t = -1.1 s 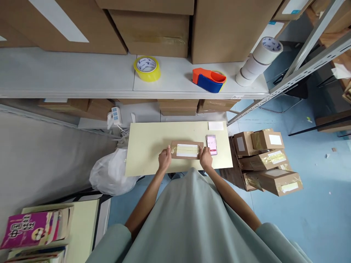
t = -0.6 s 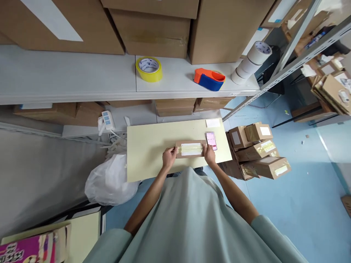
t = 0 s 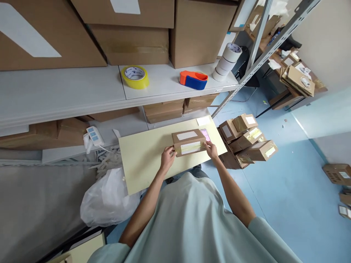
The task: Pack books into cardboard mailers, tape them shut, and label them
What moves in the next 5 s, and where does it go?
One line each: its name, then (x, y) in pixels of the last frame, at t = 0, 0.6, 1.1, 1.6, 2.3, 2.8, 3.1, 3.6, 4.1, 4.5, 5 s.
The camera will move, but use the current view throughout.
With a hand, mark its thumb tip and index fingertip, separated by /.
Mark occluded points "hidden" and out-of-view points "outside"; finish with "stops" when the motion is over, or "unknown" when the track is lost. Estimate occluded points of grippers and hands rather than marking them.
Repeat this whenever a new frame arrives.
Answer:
white adhesive label: (203, 121) (203, 121) (203, 121) (203, 121) (202, 119) (209, 115) (213, 114) (213, 117) (221, 121) stops
left hand: (176, 152)/(176, 147) (173, 155)/(173, 152) (192, 127)/(191, 128) (196, 127)/(194, 122) (200, 120)/(198, 121) (206, 114)/(207, 115) (207, 122)/(207, 117) (206, 124)/(207, 118) (207, 125)/(206, 119) (217, 123)/(216, 128) (222, 129)/(221, 133)
right hand: (204, 142)/(201, 143) (200, 148)/(197, 144) (210, 126)/(209, 126) (207, 123)/(206, 122) (208, 120)/(208, 121) (210, 115)/(209, 114) (218, 113)/(216, 115) (218, 116)/(216, 120) (226, 121)/(224, 125) (232, 118)/(232, 126) (230, 118)/(230, 125)

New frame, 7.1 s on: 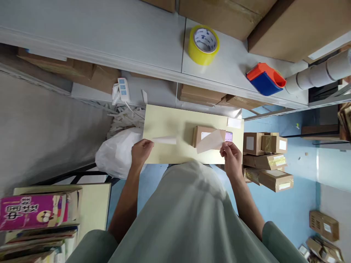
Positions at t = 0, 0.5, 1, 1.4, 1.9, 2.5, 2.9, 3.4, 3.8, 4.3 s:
white adhesive label: (211, 141) (199, 144) (213, 143) (227, 145) (233, 143) (227, 148) (223, 150) (220, 150) (215, 141) (208, 137)
label backing paper: (164, 140) (137, 134) (104, 126) hidden hidden hidden hidden hidden hidden hidden
right hand: (223, 143)/(223, 148) (210, 146)/(209, 150) (221, 145)/(219, 148) (230, 149)/(227, 151) (230, 156)/(225, 152) (237, 147)/(233, 150) (234, 152)/(232, 155) (232, 151)/(229, 155) (225, 140)/(224, 145) (219, 137)/(217, 140)

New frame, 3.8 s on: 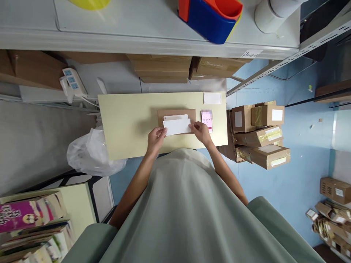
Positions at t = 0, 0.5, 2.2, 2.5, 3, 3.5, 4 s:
right hand: (188, 123)/(192, 129) (188, 121)/(187, 124) (180, 125)/(181, 125) (173, 117)/(174, 118) (166, 124)/(172, 123) (163, 116)/(171, 121) (166, 125)/(172, 123)

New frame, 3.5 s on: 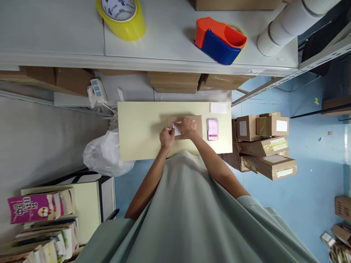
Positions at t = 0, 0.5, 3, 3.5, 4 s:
small taped cardboard mailer box: (185, 127) (185, 127) (190, 156) (197, 172) (271, 184)
white adhesive label: (184, 128) (183, 127) (189, 163) (193, 179) hidden
left hand: (174, 129)/(174, 131) (176, 135)/(173, 131) (175, 157)/(175, 152) (183, 168)/(181, 163) (256, 179)/(247, 168)
right hand: (173, 122)/(180, 127) (175, 131)/(180, 129) (206, 157)/(205, 153) (213, 173)/(211, 168) (281, 190)/(270, 182)

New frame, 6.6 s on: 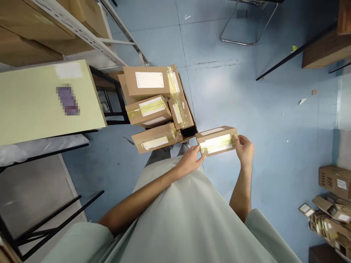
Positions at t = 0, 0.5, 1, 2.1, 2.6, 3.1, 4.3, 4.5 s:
small taped cardboard mailer box: (217, 141) (210, 126) (187, 109) (182, 114) stops
white adhesive label: (213, 131) (205, 114) hidden hidden hidden hidden hidden hidden
left hand: (209, 158)/(206, 148) (198, 140)/(189, 123) (198, 138)/(179, 126) (115, 176)/(127, 170) outside outside outside outside
right hand: (235, 135)/(235, 136) (227, 126)/(229, 123) (185, 87)/(185, 85) (125, 148)/(126, 129) outside outside outside outside

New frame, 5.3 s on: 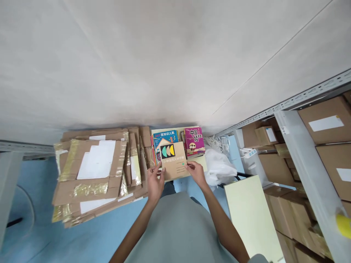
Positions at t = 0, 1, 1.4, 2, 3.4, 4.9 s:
tan book with colorful semicircles: (173, 161) (270, 207) (305, 249) (307, 250) (302, 252) outside
left hand: (165, 167)/(163, 163) (273, 213)/(267, 199) (322, 262)/(304, 241) outside/(306, 252) outside/(298, 261) outside
right hand: (185, 165)/(184, 163) (286, 231)/(278, 219) outside/(310, 262) outside/(311, 255) outside/(300, 257) outside

